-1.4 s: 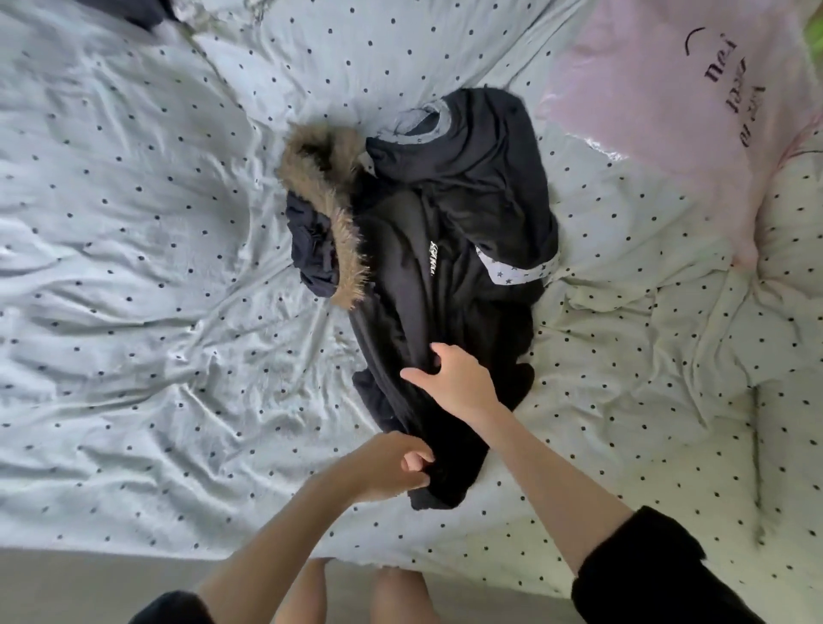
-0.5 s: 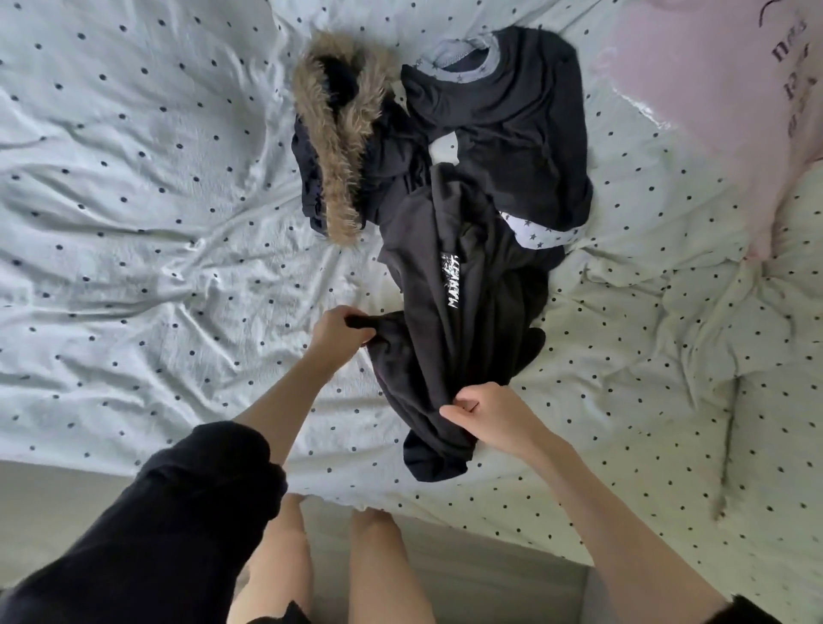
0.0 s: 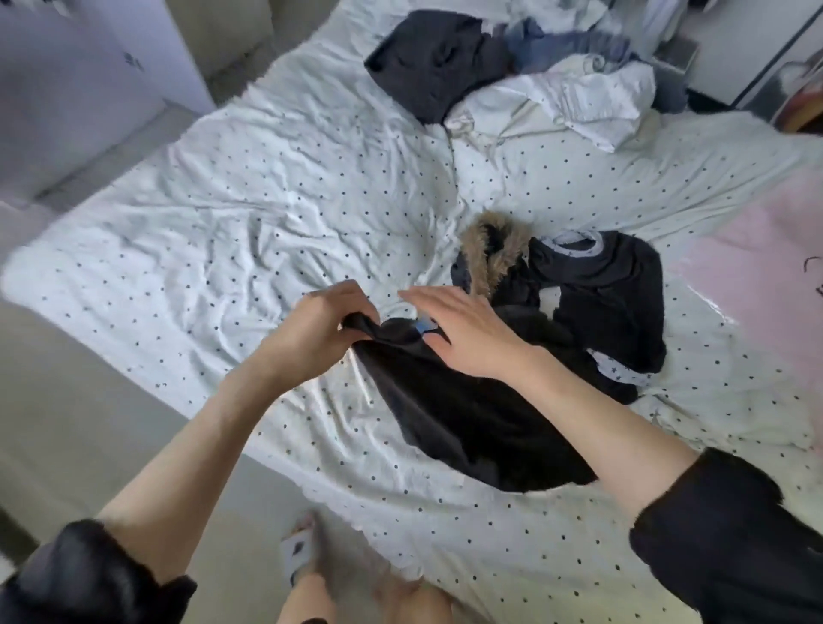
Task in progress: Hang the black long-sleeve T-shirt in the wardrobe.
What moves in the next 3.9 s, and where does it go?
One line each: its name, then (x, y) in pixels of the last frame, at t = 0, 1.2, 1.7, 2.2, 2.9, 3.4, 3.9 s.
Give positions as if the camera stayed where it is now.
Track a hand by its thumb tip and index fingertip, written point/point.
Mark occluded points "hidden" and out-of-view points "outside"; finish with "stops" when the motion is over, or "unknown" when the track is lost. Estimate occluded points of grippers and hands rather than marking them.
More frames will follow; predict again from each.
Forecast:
black long-sleeve T-shirt with white logo: (482, 405) outside outside outside outside outside outside
right hand: (424, 328)/(400, 290) outside outside outside outside outside outside

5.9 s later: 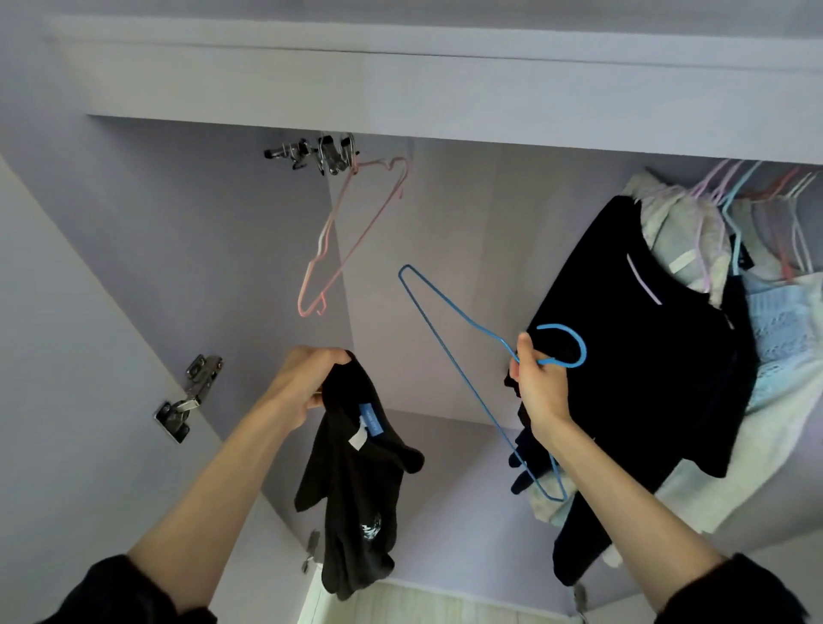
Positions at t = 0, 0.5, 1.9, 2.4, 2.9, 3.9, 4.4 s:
black long-sleeve T-shirt with white logo: (358, 476) (361, 463) (371, 424) (384, 448) (410, 458) (439, 457) (491, 485)
blue wire hanger: (495, 380) (473, 392) (449, 318) (395, 344) (407, 344) (470, 356) (522, 360)
left hand: (347, 360)/(348, 362) (343, 336)/(342, 349) (380, 296)/(385, 291) (333, 341)/(341, 326) (349, 335)/(349, 316) (357, 362)/(363, 353) (413, 356)/(436, 328)
right hand: (519, 334)/(516, 374) (498, 347)/(532, 386) (454, 460)/(470, 434) (533, 381)/(532, 378) (504, 367)/(501, 351) (526, 356)/(521, 356) (562, 378)/(551, 378)

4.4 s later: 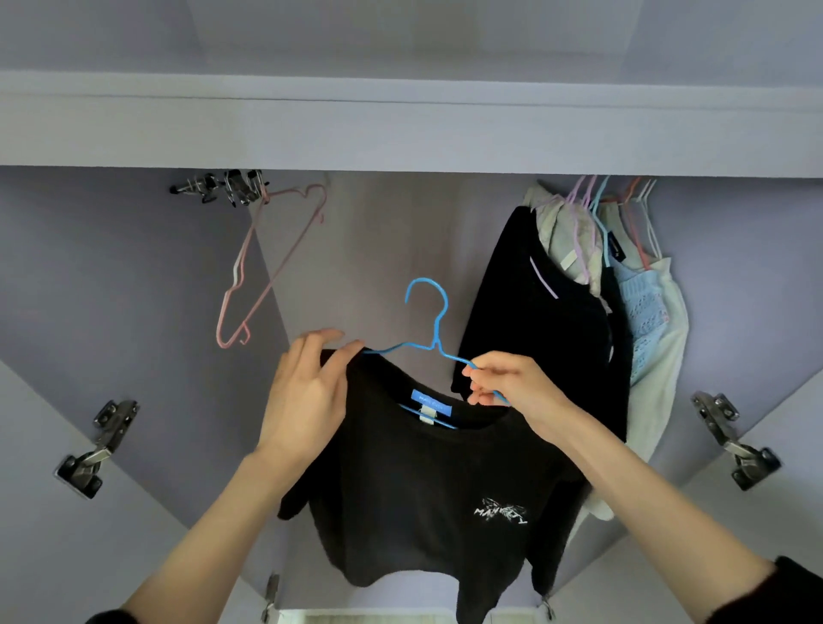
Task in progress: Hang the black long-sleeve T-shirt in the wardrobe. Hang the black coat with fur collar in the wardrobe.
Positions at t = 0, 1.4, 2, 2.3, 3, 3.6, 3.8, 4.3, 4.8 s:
black long-sleeve T-shirt with white logo: (418, 482) (519, 356) (541, 371) (541, 371) hidden hidden hidden hidden hidden
blue wire hanger: (428, 360) (554, 232) (588, 225) (588, 225) hidden hidden hidden hidden hidden
left hand: (331, 370)/(350, 341) (371, 240)/(426, 154) (364, 298)/(381, 221) (169, 467)/(174, 411) unknown
right hand: (472, 373)/(463, 374) (553, 232)/(544, 228) (515, 278)/(523, 250) (299, 415)/(288, 413) unknown

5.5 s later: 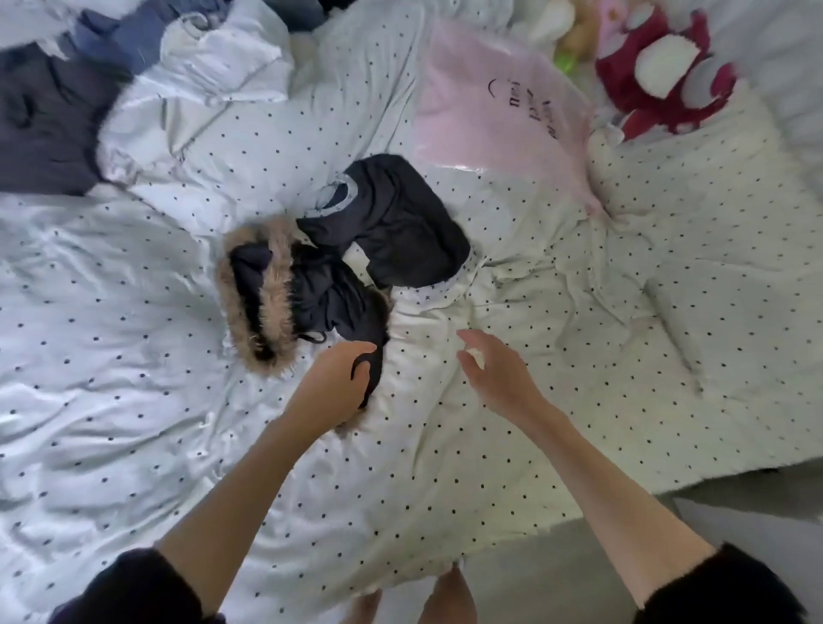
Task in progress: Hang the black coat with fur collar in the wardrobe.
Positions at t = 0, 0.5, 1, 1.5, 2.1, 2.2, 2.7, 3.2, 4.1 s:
black coat with fur collar: (302, 302) (305, 292) (300, 317) (296, 322) (326, 361) (328, 357) (324, 370) (329, 354) outside
left hand: (363, 358)/(373, 342) (371, 317)/(367, 288) (311, 370)/(324, 358) (340, 390)/(328, 362) (354, 439)/(332, 448) (357, 407)/(333, 393) (338, 397)/(355, 394) (296, 280)/(290, 237) unknown
right hand: (461, 349)/(456, 327) (434, 349)/(436, 315) (363, 349)/(350, 311) (369, 399)/(365, 396) (413, 372)/(403, 364) (376, 342)/(378, 331) (348, 324)/(353, 321) (336, 238)/(318, 232) unknown

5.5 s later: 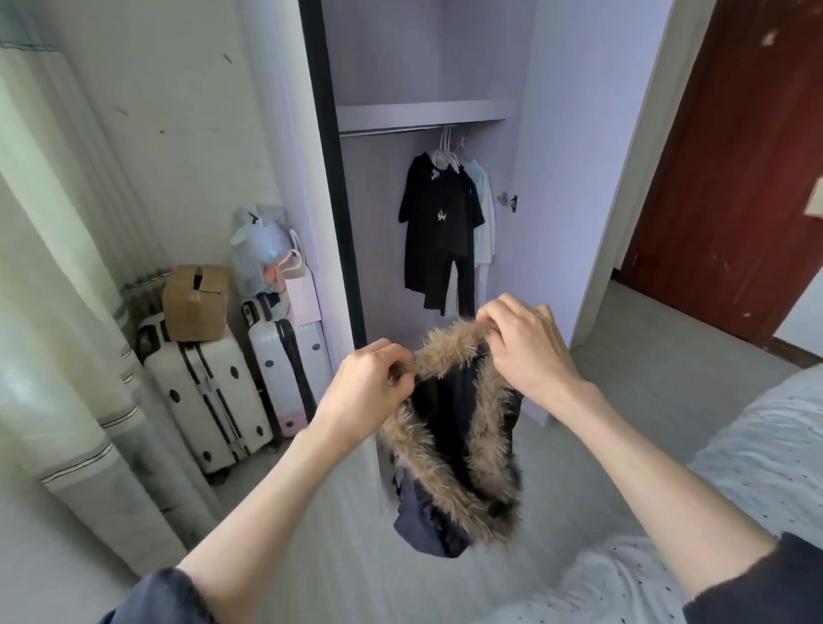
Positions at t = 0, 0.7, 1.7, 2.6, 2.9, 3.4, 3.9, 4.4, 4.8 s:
black coat with fur collar: (453, 444) (436, 331) (455, 215) (424, 212) (413, 214) (374, 224) (362, 226) (387, 227) (412, 238)
pink hanger with white hook: hidden hidden (326, 194) (326, 194) (326, 194) (326, 194) (339, 194) (381, 206) (437, 219)
left hand: (405, 369)/(409, 357) (450, 275)/(440, 265) (432, 174)/(433, 175) (411, 173)/(411, 171) (381, 185)/(378, 183) (354, 205)/(354, 204) (338, 201)/(337, 200) (361, 208)/(361, 206) (389, 221)/(392, 221)
right hand: (495, 327)/(480, 321) (470, 257)/(461, 253) (471, 201)/(474, 203) (422, 203)/(422, 202) (413, 195)/(412, 195) (350, 190)/(349, 190) (345, 185)/(338, 182) (387, 188)/(399, 194) (439, 196)/(437, 205)

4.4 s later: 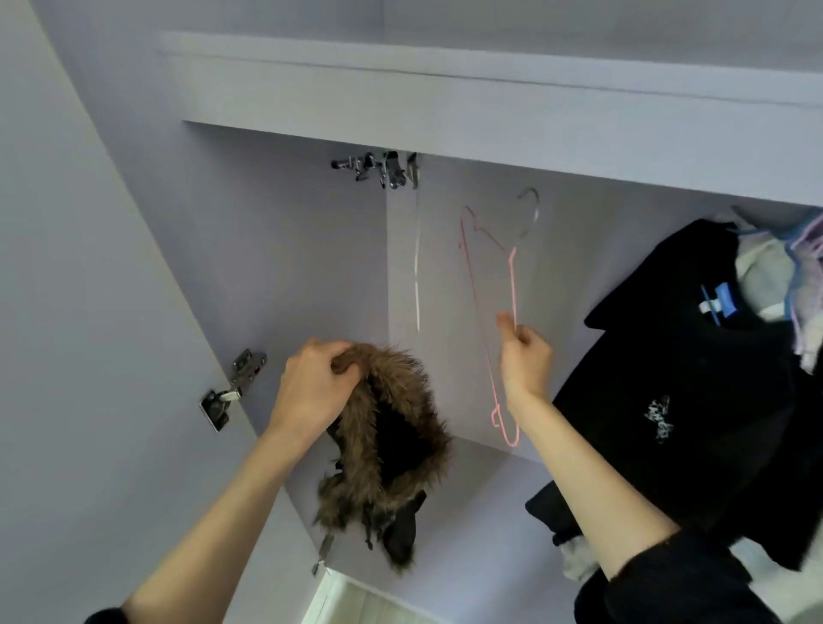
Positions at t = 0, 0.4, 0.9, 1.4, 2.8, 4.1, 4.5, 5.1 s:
black coat with fur collar: (386, 450) (454, 507) (469, 528) (465, 522) (517, 531) (515, 529) (460, 530) (482, 536)
pink hanger with white hook: (495, 322) (628, 428) (594, 481) (571, 488) (563, 493) (469, 441) (438, 455) (458, 448)
left hand: (352, 360)/(365, 349) (424, 419)/(435, 420) (430, 419)/(428, 413) (467, 424)/(470, 405) (480, 449)/(529, 436) (440, 446)/(472, 421) (359, 467)/(407, 414) (410, 456)/(445, 408)
right hand: (499, 312)/(514, 349) (659, 408)/(627, 433) (658, 455)/(703, 527) (622, 458)/(671, 521) (583, 441)/(588, 432) (658, 428)/(639, 404) (647, 467)/(620, 444) (618, 483)/(609, 449)

